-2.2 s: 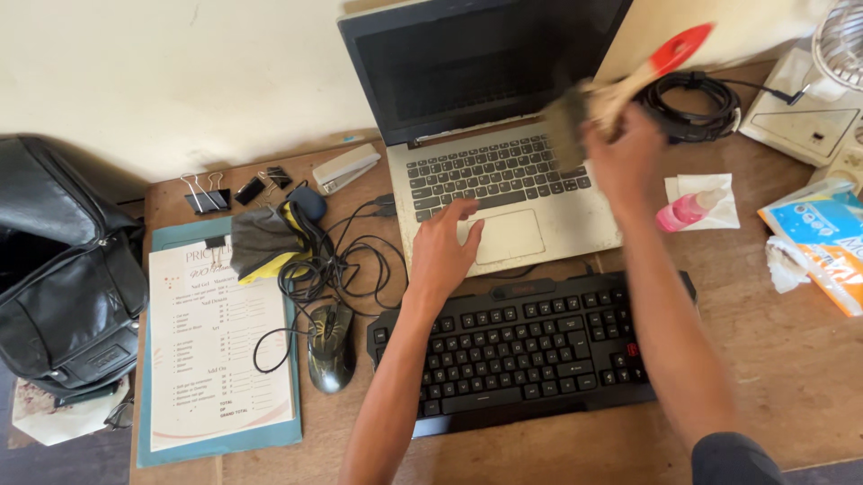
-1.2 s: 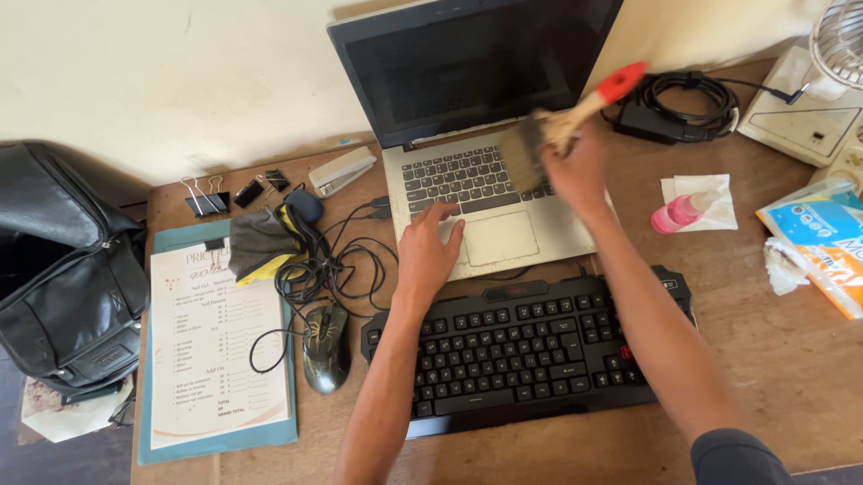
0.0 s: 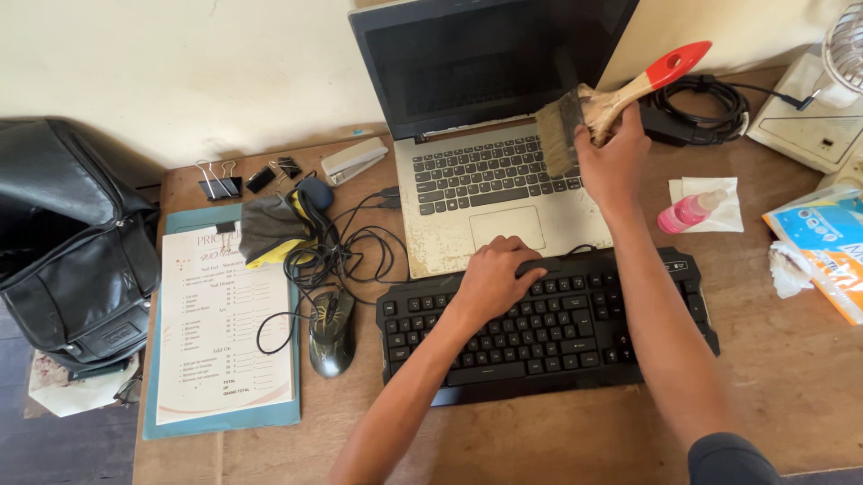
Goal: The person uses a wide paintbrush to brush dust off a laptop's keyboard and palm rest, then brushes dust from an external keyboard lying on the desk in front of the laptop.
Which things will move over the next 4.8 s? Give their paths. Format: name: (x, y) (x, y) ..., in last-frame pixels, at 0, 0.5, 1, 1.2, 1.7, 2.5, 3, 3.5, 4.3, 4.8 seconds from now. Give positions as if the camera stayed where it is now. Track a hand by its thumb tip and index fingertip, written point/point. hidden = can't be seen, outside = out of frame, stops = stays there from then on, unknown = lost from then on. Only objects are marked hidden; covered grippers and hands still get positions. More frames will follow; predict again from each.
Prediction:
wide paintbrush with red-tipped wooden handle: (608, 105) (648, 121) (580, 154) (638, 135) (545, 166) (559, 157) (622, 133) (665, 123) (597, 177) (591, 181)
left hand: (542, 273)/(537, 261) (476, 238)/(456, 205) (468, 240)/(438, 199) (467, 238)/(438, 198) stops
right hand: (580, 125)/(603, 98) (619, 141)/(640, 113) (558, 175)/(572, 151) (612, 156)/(634, 129) (525, 190)/(536, 166) (541, 184)/(551, 155) (593, 154)/(610, 129) (632, 149)/(661, 126) (599, 204)/(612, 191) (602, 204)/(616, 180)

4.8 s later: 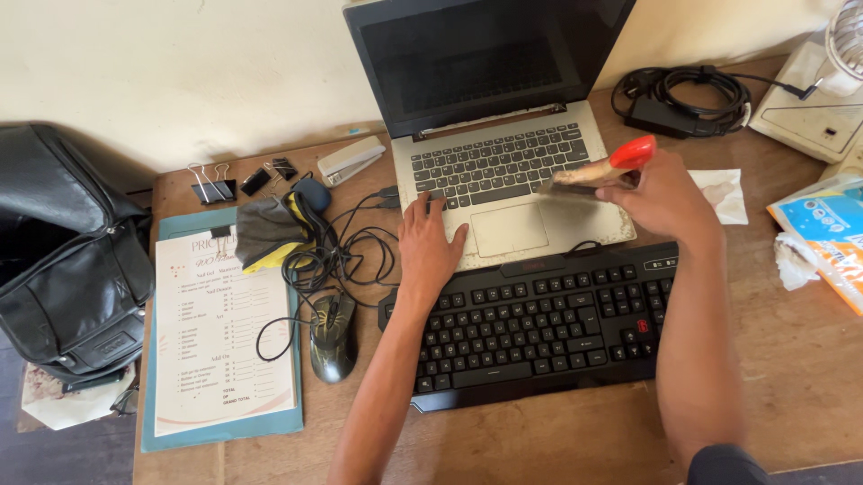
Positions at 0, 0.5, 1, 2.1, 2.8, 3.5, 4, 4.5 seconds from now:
wide paintbrush with red-tipped wooden handle: (591, 174) (611, 161) (611, 163) (408, 175) (408, 177) (405, 179) (405, 174) (382, 169)
left hand: (464, 229)/(441, 198) (463, 229)/(441, 197) (464, 226)/(441, 196) (428, 205)/(411, 204) (431, 202)/(415, 201) (431, 203)/(413, 202) (430, 201)/(413, 202) (409, 198)/(389, 200)
right hand: (602, 197)/(615, 172) (617, 182)/(637, 171) (617, 182)/(627, 165) (510, 209)/(534, 164) (523, 206)/(557, 157) (526, 199)/(560, 156) (553, 184)/(594, 143) (549, 182)/(592, 143)

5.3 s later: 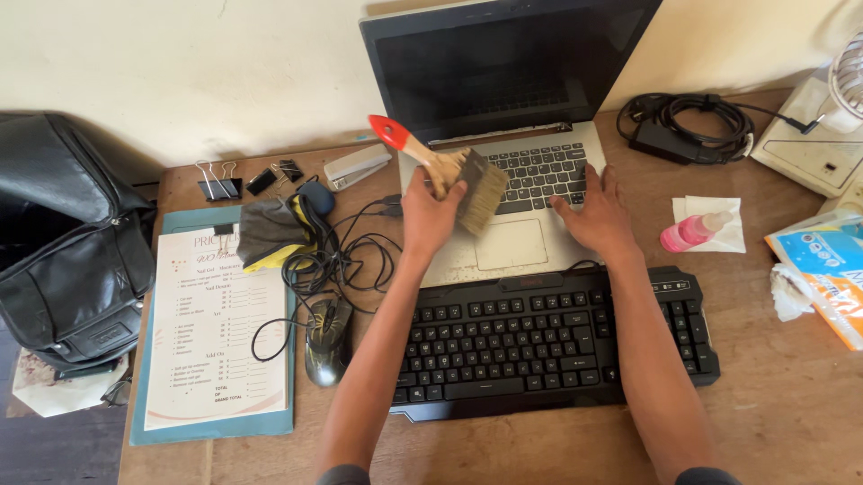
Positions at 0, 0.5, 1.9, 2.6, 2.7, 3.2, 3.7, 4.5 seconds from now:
wide paintbrush with red-tipped wooden handle: (441, 166) (460, 142) (423, 148) (382, 154) (374, 152) (377, 146) (441, 141) (564, 163)
left hand: (461, 185)/(442, 172) (461, 161)/(446, 142) (418, 172)/(405, 154) (406, 163)/(378, 145) (397, 167)/(367, 146) (399, 168)/(373, 146) (431, 159)/(435, 133) (533, 182)/(529, 139)
right hand: (553, 201)/(592, 165) (551, 202)/(592, 165) (552, 204)/(593, 166) (553, 205)/(594, 166) (554, 205)/(593, 167) (554, 205)/(594, 166) (554, 206)/(594, 167) (555, 186)/(573, 178)

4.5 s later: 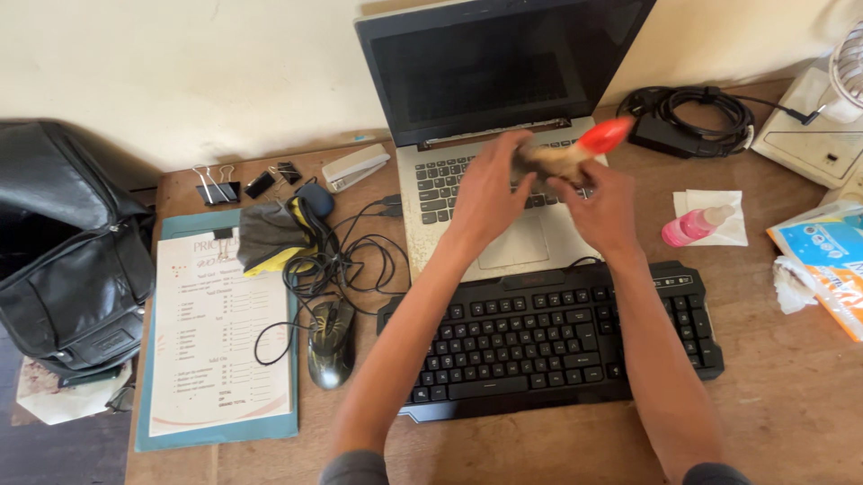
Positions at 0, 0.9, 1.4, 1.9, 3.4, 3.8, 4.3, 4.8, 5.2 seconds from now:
wide paintbrush with red-tipped wooden handle: (561, 159) (648, 94) (663, 110) (672, 110) (587, 160) (592, 155) (638, 140) (474, 185) (415, 173)
left hand: (531, 178)/(526, 135) (476, 223)/(458, 191) (475, 227)/(461, 200) (475, 229)/(463, 200) (472, 232)/(460, 205) (473, 231)/(461, 205) (470, 231)/(458, 206) (477, 225)/(463, 209) (435, 202)/(426, 196)
right hand: (553, 182)/(570, 174) (622, 113)/(635, 106) (632, 130)/(643, 119) (636, 139)/(652, 127) (571, 184)/(576, 168) (570, 179)/(577, 159) (614, 164)/(629, 155) (501, 224)/(503, 186) (485, 241)/(507, 193)

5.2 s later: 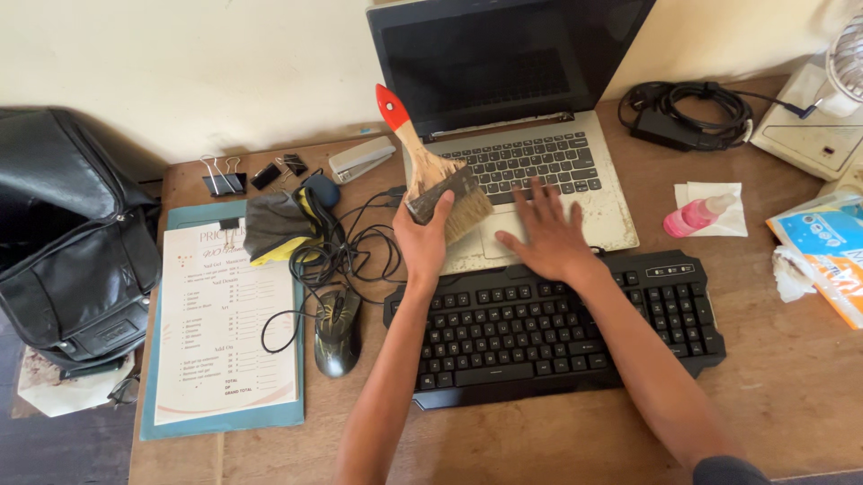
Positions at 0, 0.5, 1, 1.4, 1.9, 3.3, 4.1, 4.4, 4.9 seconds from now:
wide paintbrush with red-tipped wooden handle: (427, 166) (431, 168) (449, 198) (442, 203) (440, 201) (432, 188) (446, 206) (434, 217) (445, 202)
left hand: (448, 194)/(438, 189) (445, 199)/(434, 195) (446, 227)/(436, 216) (441, 235)/(432, 217) (439, 234)/(431, 213) (437, 215)/(424, 199) (449, 236)/(436, 216) (433, 228)/(427, 209) (446, 231)/(430, 211)
right hand: (496, 234)/(517, 187) (561, 204)/(598, 165) stops

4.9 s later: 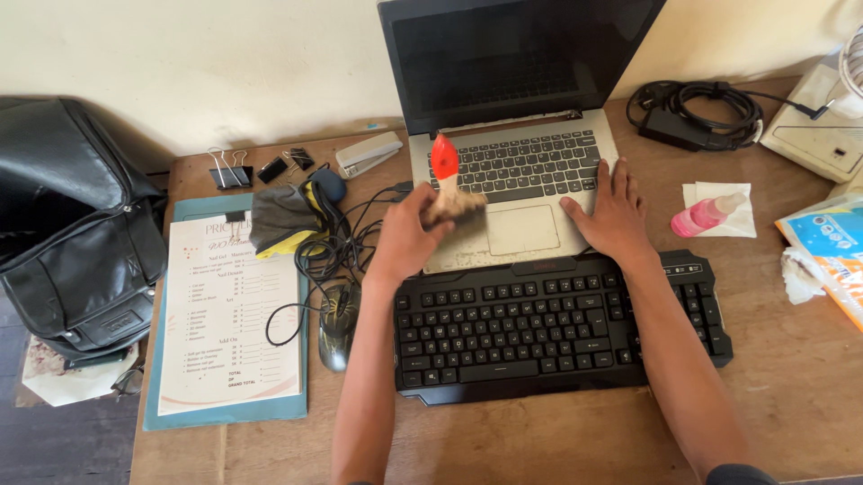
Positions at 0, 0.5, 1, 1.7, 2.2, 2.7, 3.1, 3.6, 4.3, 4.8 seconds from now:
wide paintbrush with red-tipped wooden handle: (450, 197) (459, 205) (409, 174) (431, 185) (422, 179) (430, 185) (432, 193) (419, 190) stops
left hand: (451, 225)/(436, 205) (457, 240)/(444, 218) (422, 202)/(401, 187) (439, 216)/(421, 197) (430, 208)/(411, 191) (437, 213)/(421, 187) (441, 222)/(426, 193) (433, 214)/(414, 184) (435, 201)/(420, 203) (430, 199)/(425, 185)
right hand: (563, 201)/(607, 162) (562, 201)/(605, 162) (493, 255)/(494, 231) (474, 279)/(477, 268) (544, 209)/(568, 174) stops

